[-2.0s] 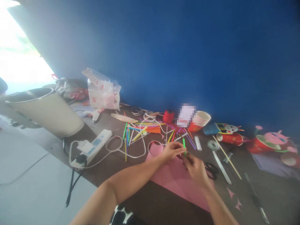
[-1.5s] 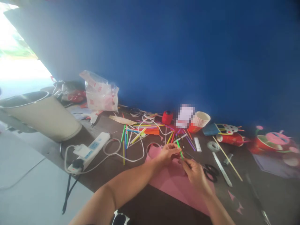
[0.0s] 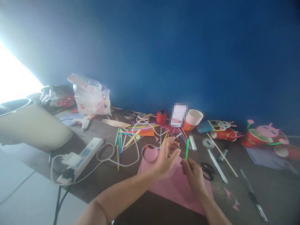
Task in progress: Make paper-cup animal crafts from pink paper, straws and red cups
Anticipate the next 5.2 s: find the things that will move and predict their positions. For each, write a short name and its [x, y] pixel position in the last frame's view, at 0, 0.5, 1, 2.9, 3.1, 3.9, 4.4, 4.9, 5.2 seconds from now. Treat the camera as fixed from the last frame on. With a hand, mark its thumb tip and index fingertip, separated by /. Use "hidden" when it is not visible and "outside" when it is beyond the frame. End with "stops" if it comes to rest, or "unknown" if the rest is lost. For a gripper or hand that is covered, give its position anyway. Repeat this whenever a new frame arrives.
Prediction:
green straw: [187, 150] [183, 151] [184, 152] [186, 150] [186, 150] [181, 152] [153, 193] [156, 194] [190, 168]
thin green straw: hidden hidden hidden hidden hidden [131, 103] [171, 113] [208, 133] [178, 144]
pink paper sheet: [174, 181] [174, 181] [174, 181] [174, 181] [174, 181] [179, 173] [181, 178] [175, 179] [171, 181]
left hand: [180, 150]/[176, 140] [147, 131]/[142, 115] [144, 142]/[145, 134] unknown
right hand: [184, 160]/[184, 169] [182, 161]/[183, 170] [182, 163]/[185, 172] [182, 160]/[182, 167] [182, 160]/[182, 167] [180, 163]/[182, 172] [159, 193]/[156, 183] [159, 196]/[155, 191] [180, 171]/[176, 171]

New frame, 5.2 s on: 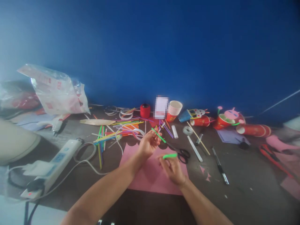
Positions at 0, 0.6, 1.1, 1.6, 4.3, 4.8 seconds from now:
green straw: [170, 156] [178, 139] [179, 140] [182, 141] [165, 147] [162, 150]
thin green straw: [159, 136] [162, 144] [169, 145] [172, 146] hidden hidden
left hand: [155, 132]/[156, 132] [161, 143]/[159, 142] [169, 150]/[167, 152] [169, 151]/[168, 155] unknown
right hand: [161, 160]/[157, 161] [172, 147]/[169, 150] [169, 146]/[168, 148] [171, 146]/[170, 149] [160, 155]/[160, 159] [159, 156]/[157, 156]

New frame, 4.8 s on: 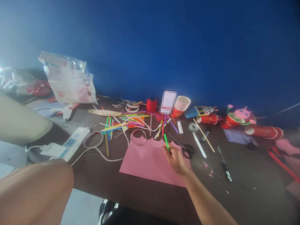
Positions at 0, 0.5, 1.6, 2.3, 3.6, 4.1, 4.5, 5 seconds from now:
green straw: [166, 142] [166, 144] [168, 134] [166, 135] [163, 130] [158, 130] [162, 143] [166, 131]
right hand: [164, 148]/[161, 147] [163, 151]/[161, 147] [167, 144]/[163, 142] [168, 147]/[163, 142] [183, 144]/[183, 143] [161, 162]/[160, 154] unknown

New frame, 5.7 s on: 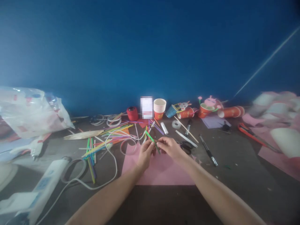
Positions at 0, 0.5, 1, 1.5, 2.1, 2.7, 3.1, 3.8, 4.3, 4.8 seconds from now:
green straw: [151, 139] [152, 139] [154, 141] [154, 141] [155, 141] [154, 140] [155, 141] [155, 146] [155, 139] [154, 140]
right hand: [157, 144]/[157, 145] [157, 149]/[158, 151] [157, 150]/[157, 153] [157, 153]/[160, 157] [158, 154]/[159, 156] [156, 152]/[162, 156] [156, 153]/[161, 156] [159, 149]/[162, 155] [157, 151]/[160, 154] [161, 148]/[161, 145]

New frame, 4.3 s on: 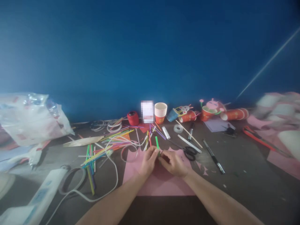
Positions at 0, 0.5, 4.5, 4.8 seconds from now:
yellow straw: hidden hidden [113, 125] [126, 130]
right hand: [160, 158]/[163, 161] [164, 155]/[164, 151] [118, 125]/[119, 124] [132, 130]/[135, 133]

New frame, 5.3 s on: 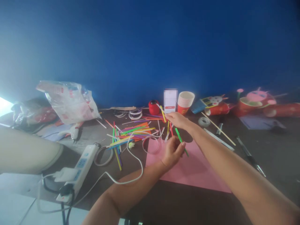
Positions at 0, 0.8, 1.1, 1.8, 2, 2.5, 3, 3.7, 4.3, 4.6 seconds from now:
green straw: [181, 141] [176, 143] [174, 141] [170, 129] [169, 125] [169, 124] [165, 127] [162, 127] [160, 125] [160, 125]
thin white strip: hidden [145, 131] [149, 121] [175, 126] [172, 135] [171, 135] [178, 127] [176, 129] [190, 139] [191, 141]
left hand: [184, 142]/[181, 144] [181, 149]/[182, 145] [178, 144]/[179, 143] [174, 132]/[169, 126] [174, 132]/[174, 129] [171, 132]/[177, 134] [171, 130]/[165, 123] [168, 129]/[158, 121] [184, 142]/[187, 137] [187, 147]/[191, 144]
right hand: [165, 116]/[168, 123] [151, 131]/[151, 131] [158, 126]/[159, 126] [185, 135]/[187, 137] [182, 140]/[181, 139] [183, 138]/[186, 143] unknown

